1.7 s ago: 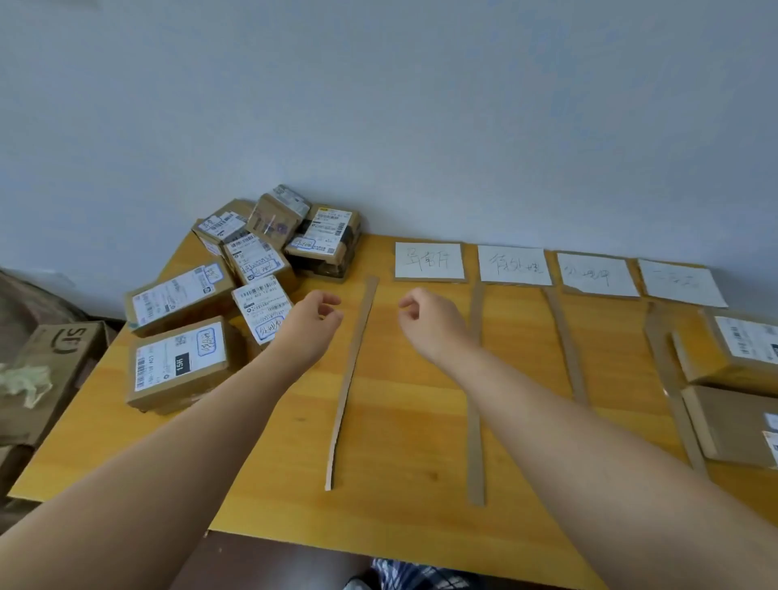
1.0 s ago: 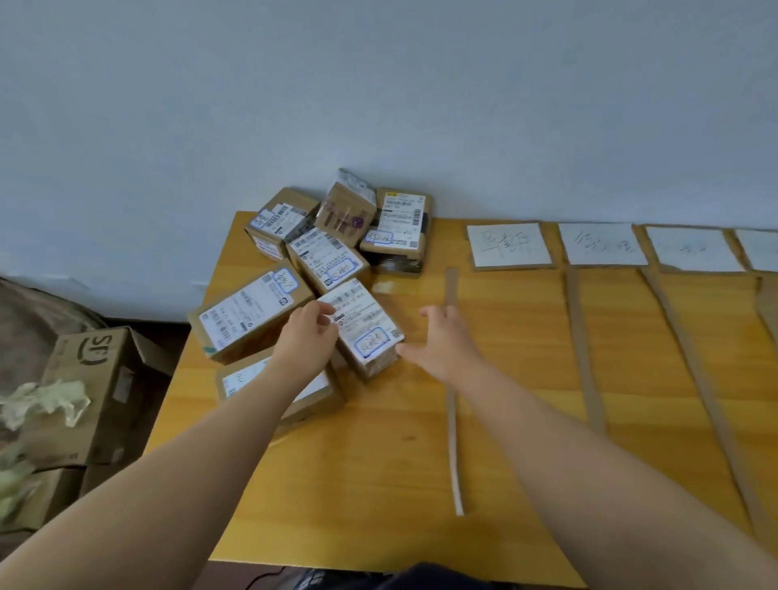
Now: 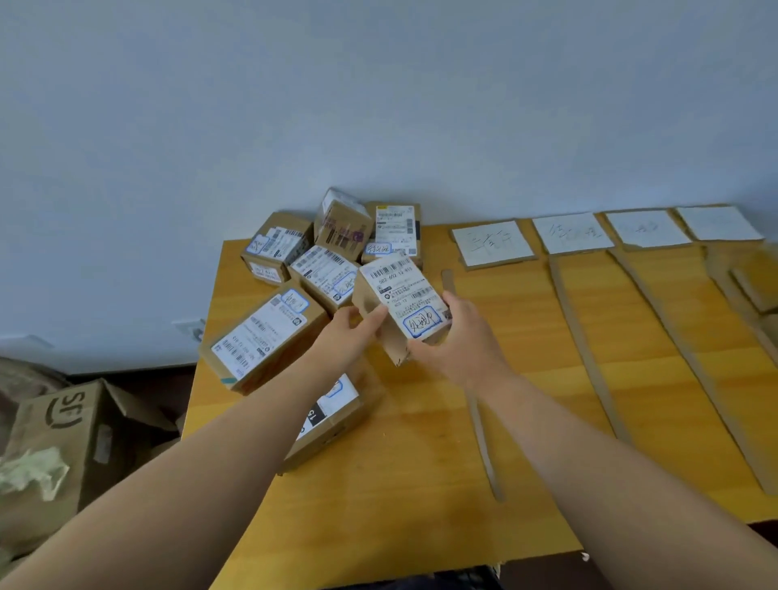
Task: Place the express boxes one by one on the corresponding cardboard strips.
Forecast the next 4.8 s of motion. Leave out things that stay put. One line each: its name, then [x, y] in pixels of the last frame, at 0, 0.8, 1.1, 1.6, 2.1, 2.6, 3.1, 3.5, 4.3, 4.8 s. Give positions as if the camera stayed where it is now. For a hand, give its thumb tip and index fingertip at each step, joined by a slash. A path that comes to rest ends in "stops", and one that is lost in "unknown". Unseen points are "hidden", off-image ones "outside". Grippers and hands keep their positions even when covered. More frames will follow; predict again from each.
narrow box with full white label: [402, 304] [428, 234] [467, 257] [608, 267] [703, 301] [713, 301] [698, 296] [670, 289] [677, 285] [692, 283]
left hand: [387, 301]/[360, 305] [408, 237]/[391, 229] [448, 255]/[430, 241] [613, 262]/[579, 247] [740, 297]/[695, 298] [695, 298]/[687, 297] [724, 304]/[714, 283] [691, 288]/[684, 284] [705, 268]/[691, 262] [627, 277]/[616, 268]
right hand: [405, 338]/[434, 293] [454, 276]/[472, 245] [516, 252]/[509, 242] [679, 262]/[658, 261] outside/[752, 296] outside/[765, 297] [761, 284]/[734, 279] [745, 270]/[721, 270] [771, 259]/[755, 260] [725, 270]/[711, 255]

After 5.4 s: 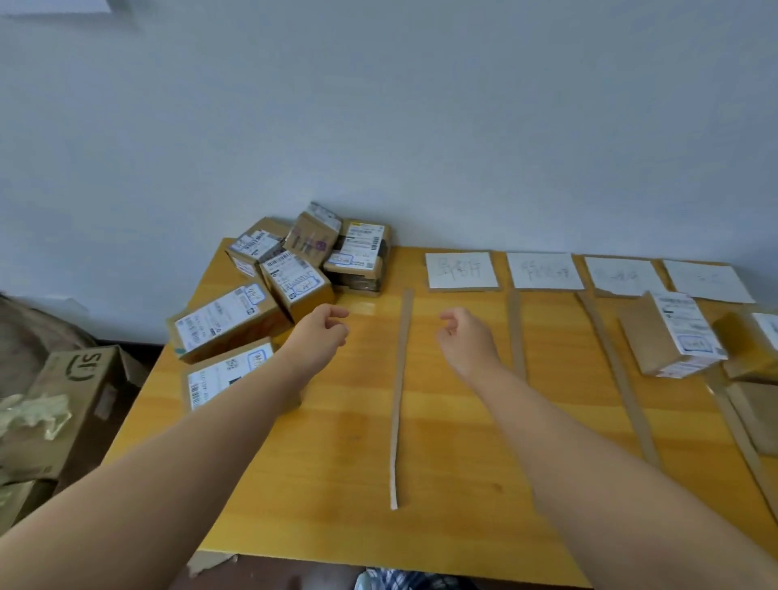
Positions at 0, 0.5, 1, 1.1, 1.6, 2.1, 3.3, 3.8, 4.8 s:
small box with purple print: [314, 232] [314, 232] [320, 231] [323, 232] [322, 227] [380, 207] [390, 325] [456, 333] [463, 321]
left hand: [344, 325]/[347, 312] [303, 296]/[303, 287] [308, 224]/[284, 230] [318, 214]/[289, 224] [304, 211]/[287, 223] [356, 229]/[343, 216] [388, 309]/[368, 295] [401, 299]/[394, 299] [390, 289]/[385, 283]
right hand: [444, 324]/[441, 310] [384, 292]/[381, 282] [353, 264]/[352, 258] [358, 264]/[360, 256] [370, 264]/[373, 255] [370, 207]/[391, 217] [366, 333]/[413, 309] [432, 335]/[481, 303] [440, 327]/[485, 293]

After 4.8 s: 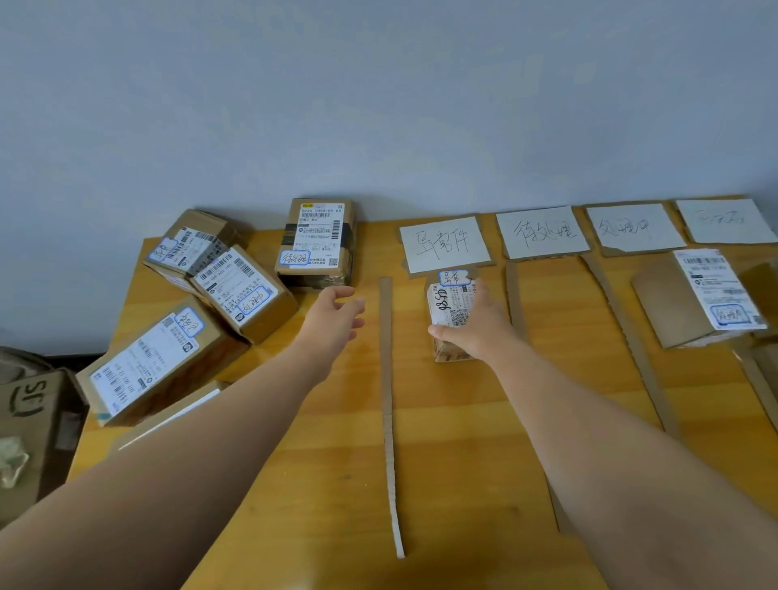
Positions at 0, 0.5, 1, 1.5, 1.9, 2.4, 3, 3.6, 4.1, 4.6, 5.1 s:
wide box with black 15H label: [170, 416] [170, 416] [170, 416] [178, 460] [180, 460] [188, 442] [166, 368] [65, 315] [110, 349] [283, 367] [594, 408]
left hand: [360, 295]/[352, 286] [347, 304]/[340, 289] [201, 351]/[209, 342] [179, 455]/[176, 394] [197, 501]/[192, 388] [180, 489]/[197, 368] [119, 372]/[129, 300] [52, 341]/[91, 285] [106, 353]/[133, 323] [254, 365]/[268, 340] [518, 384]/[519, 391]
right hand: [428, 329]/[476, 276] [429, 327]/[481, 283] [340, 359]/[363, 327] [258, 431]/[284, 399] [254, 440]/[271, 418] [255, 414]/[292, 398] [232, 375]/[242, 368] [121, 368]/[185, 326] [179, 367]/[170, 374] [315, 369]/[364, 345] [629, 402]/[623, 392]

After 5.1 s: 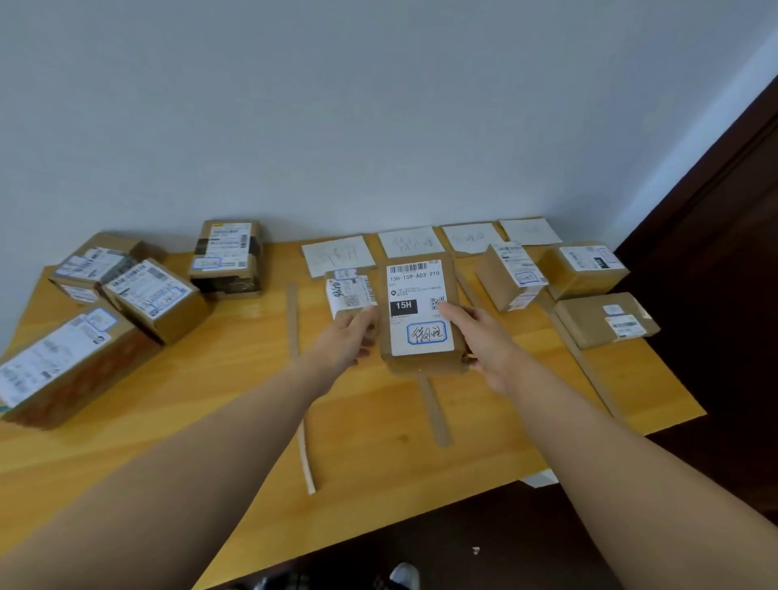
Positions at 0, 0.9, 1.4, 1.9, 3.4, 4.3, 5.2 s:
wide box with black 15H label: [421, 313] [442, 303] [441, 292] [440, 283] stops
long box with green corner tape: [67, 365] [67, 365] [67, 365] [67, 365] [67, 365] [73, 354] [85, 338]
left hand: [370, 302]/[378, 318] [387, 276]/[390, 285] [424, 281]/[409, 281] [426, 278]/[408, 273] [240, 271]/[236, 264] [99, 357]/[70, 312] [86, 367]/[44, 295]
right hand: [438, 304]/[444, 310] [454, 286]/[463, 295] [455, 281]/[461, 281] [452, 273]/[455, 267] [326, 263]/[324, 254] [189, 322]/[191, 312] [164, 310]/[172, 306]

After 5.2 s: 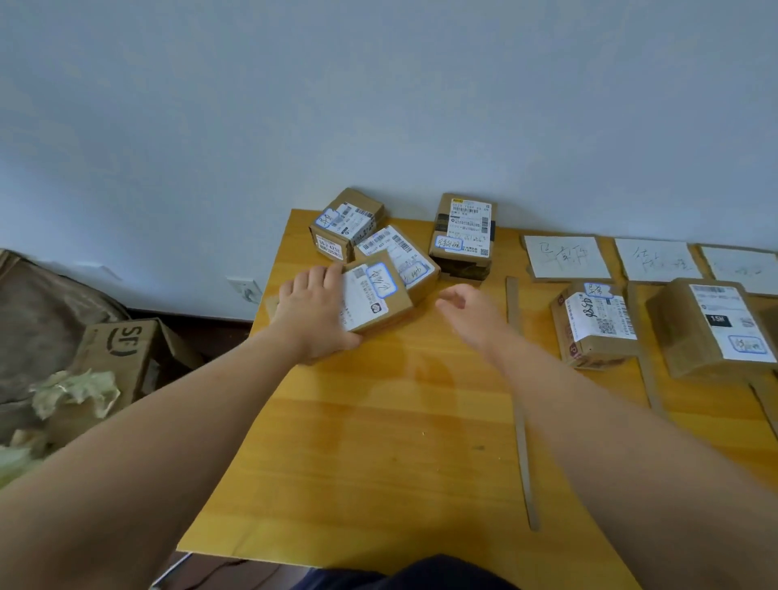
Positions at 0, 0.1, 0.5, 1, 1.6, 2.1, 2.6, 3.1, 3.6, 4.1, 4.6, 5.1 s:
long box with green corner tape: [346, 300] [367, 286] [472, 266] [539, 255] [589, 281] [642, 283] outside outside outside outside outside outside
left hand: [366, 338]/[340, 259] [380, 330]/[376, 241] [466, 283]/[535, 249] [534, 242]/[496, 225] [621, 292]/[571, 272] [651, 280]/[618, 272] outside/[754, 300] outside outside outside outside outside
right hand: [437, 299]/[436, 293] [450, 275]/[449, 278] [545, 282]/[549, 263] [605, 297]/[581, 297] [657, 320]/[628, 317] [703, 291]/[676, 289] outside outside outside outside outside outside

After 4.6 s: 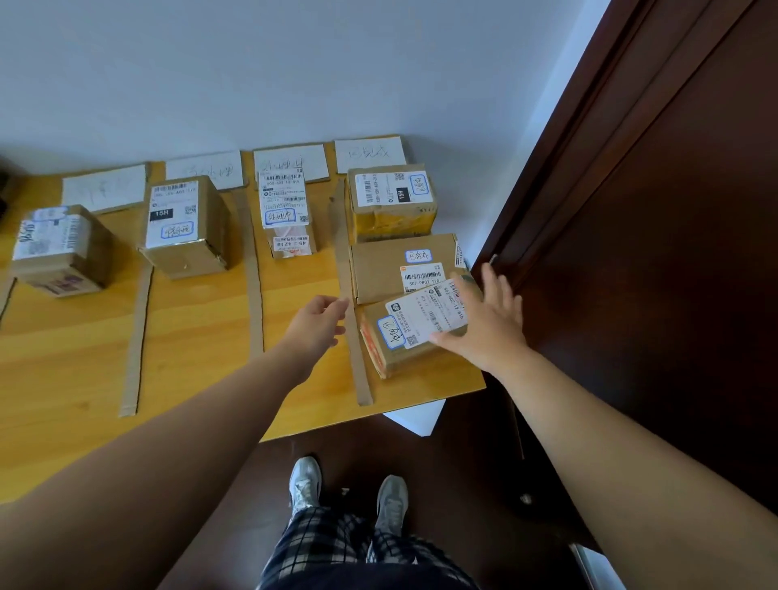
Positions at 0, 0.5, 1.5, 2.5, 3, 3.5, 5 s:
long box with green corner tape: [421, 324] [423, 315] [452, 315] stops
left hand: [344, 294]/[344, 300] [334, 279]/[334, 285] outside outside outside outside outside
right hand: [429, 332]/[458, 268] [405, 336]/[440, 287] [88, 276]/[106, 275] outside outside outside outside

